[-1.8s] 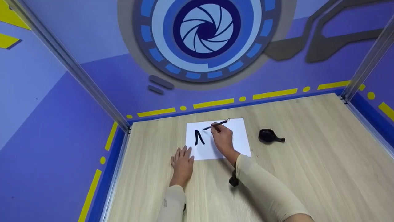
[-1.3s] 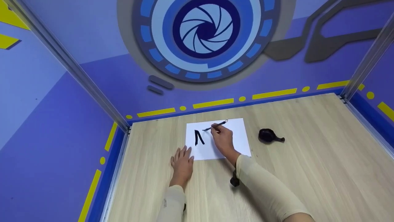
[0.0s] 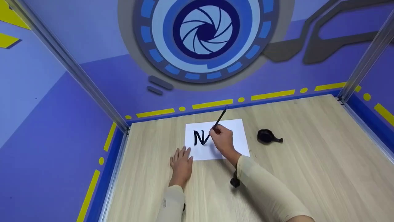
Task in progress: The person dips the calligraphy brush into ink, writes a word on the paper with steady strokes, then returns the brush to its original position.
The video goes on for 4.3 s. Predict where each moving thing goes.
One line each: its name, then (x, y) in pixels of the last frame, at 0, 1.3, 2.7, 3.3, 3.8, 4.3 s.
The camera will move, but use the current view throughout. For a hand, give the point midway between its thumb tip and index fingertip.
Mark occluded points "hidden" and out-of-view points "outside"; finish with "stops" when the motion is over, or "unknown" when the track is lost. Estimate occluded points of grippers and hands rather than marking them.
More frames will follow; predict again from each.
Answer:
black calligraphy brush: (214, 127) (224, 125) (224, 126) (223, 127) stops
right hand: (213, 133) (221, 130) stops

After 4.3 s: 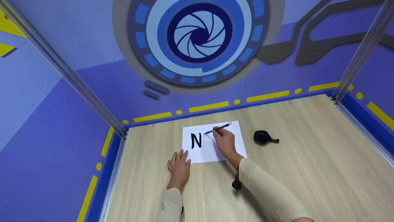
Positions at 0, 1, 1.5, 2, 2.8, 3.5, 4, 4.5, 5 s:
black calligraphy brush: (217, 129) (218, 127) (219, 128) (222, 125) (224, 126) (223, 128) (221, 128) (222, 129) (235, 123)
right hand: (215, 132) (216, 133) (217, 135) (220, 131) (221, 130) (221, 132) (219, 135) (220, 135) (232, 129)

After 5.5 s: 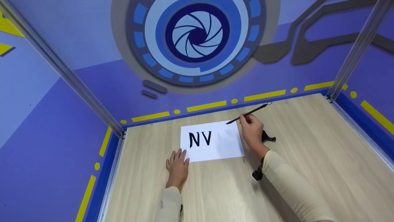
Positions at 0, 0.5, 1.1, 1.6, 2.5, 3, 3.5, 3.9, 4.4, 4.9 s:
black calligraphy brush: (247, 114) (243, 118) (237, 122) (236, 123) (228, 126) stops
right hand: (242, 119) (238, 123) (231, 127) (232, 127) (225, 129) stops

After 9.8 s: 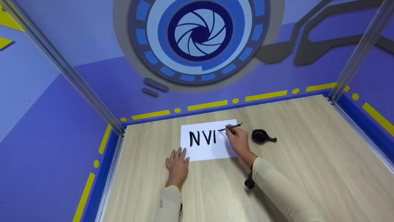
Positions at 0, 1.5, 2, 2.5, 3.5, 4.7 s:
black calligraphy brush: (230, 128) (233, 126) (235, 124) (232, 126) (232, 133) (244, 128)
right hand: (228, 131) (231, 132) (232, 129) (229, 129) (229, 138) (240, 130)

